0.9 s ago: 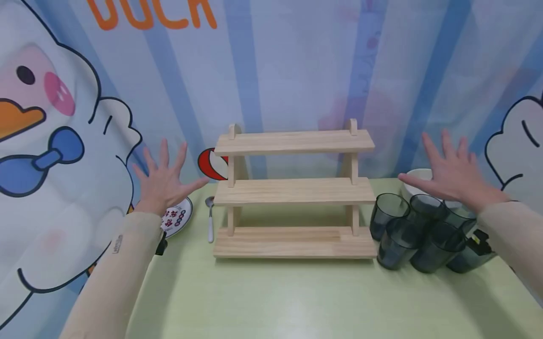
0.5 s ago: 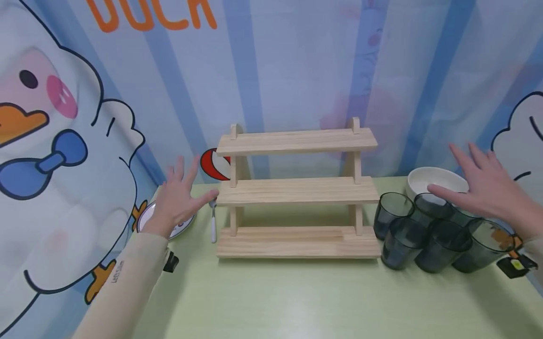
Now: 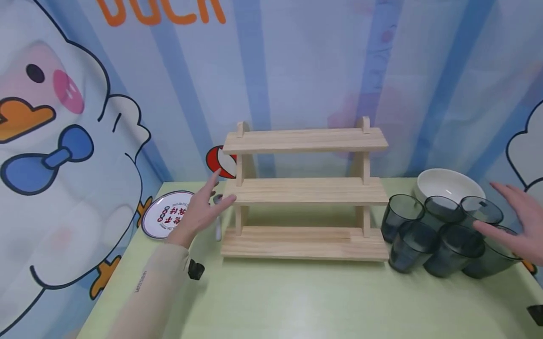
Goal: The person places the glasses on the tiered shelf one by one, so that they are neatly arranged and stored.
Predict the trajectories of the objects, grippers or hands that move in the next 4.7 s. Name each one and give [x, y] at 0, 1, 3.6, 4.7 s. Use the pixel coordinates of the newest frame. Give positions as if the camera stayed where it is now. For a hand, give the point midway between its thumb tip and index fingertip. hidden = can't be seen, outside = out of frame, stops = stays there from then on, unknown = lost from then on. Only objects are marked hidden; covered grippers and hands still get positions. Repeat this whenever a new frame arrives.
smoky blue glass tumbler: [492, 254] [492, 254] [479, 200] [333, 140]
left hand: [231, 181] [243, 184] stops
right hand: [467, 195] [481, 227] [466, 177] [326, 127]

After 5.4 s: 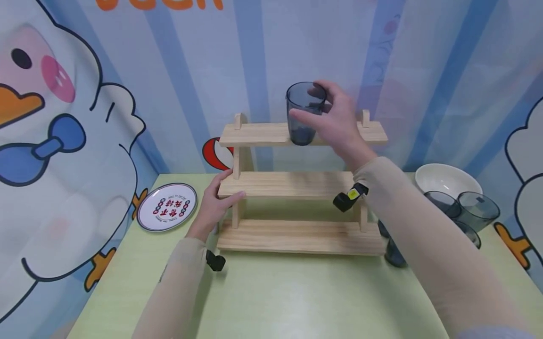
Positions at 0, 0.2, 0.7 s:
smoky blue glass tumbler: [305, 113] [298, 111] [292, 110]
right hand: [299, 102] [293, 100] [289, 97]

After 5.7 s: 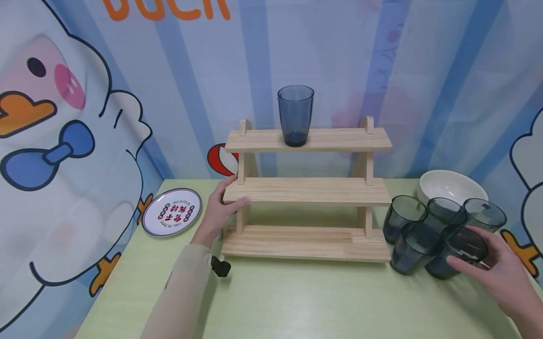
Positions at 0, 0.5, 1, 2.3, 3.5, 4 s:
smoky blue glass tumbler: [456, 252] [457, 253] [473, 258] [421, 176] [354, 118] [348, 113]
right hand: [439, 232] [440, 233] [462, 235] [420, 158] [349, 107] [342, 99]

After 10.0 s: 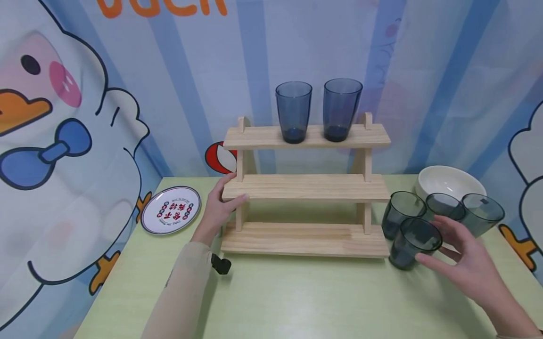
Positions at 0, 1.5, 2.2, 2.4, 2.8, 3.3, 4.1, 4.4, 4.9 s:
smoky blue glass tumbler: [414, 243] [416, 243] [420, 247] [423, 247] [431, 243] [431, 236] [387, 209] [371, 198] [346, 185]
right hand: [411, 227] [405, 227] [409, 230] [412, 231] [420, 229] [421, 223] [380, 198] [365, 187] [342, 174]

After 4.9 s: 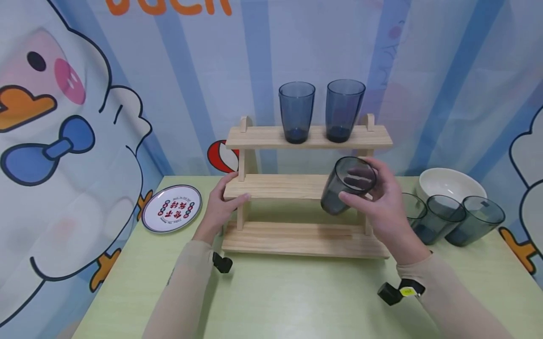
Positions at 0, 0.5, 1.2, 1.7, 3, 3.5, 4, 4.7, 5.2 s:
smoky blue glass tumbler: [348, 186] [329, 175] [309, 168] [304, 166] stops
right hand: [344, 175] [327, 166] [309, 157] [301, 153] [296, 152] [297, 153] [311, 161] [344, 173] [378, 178]

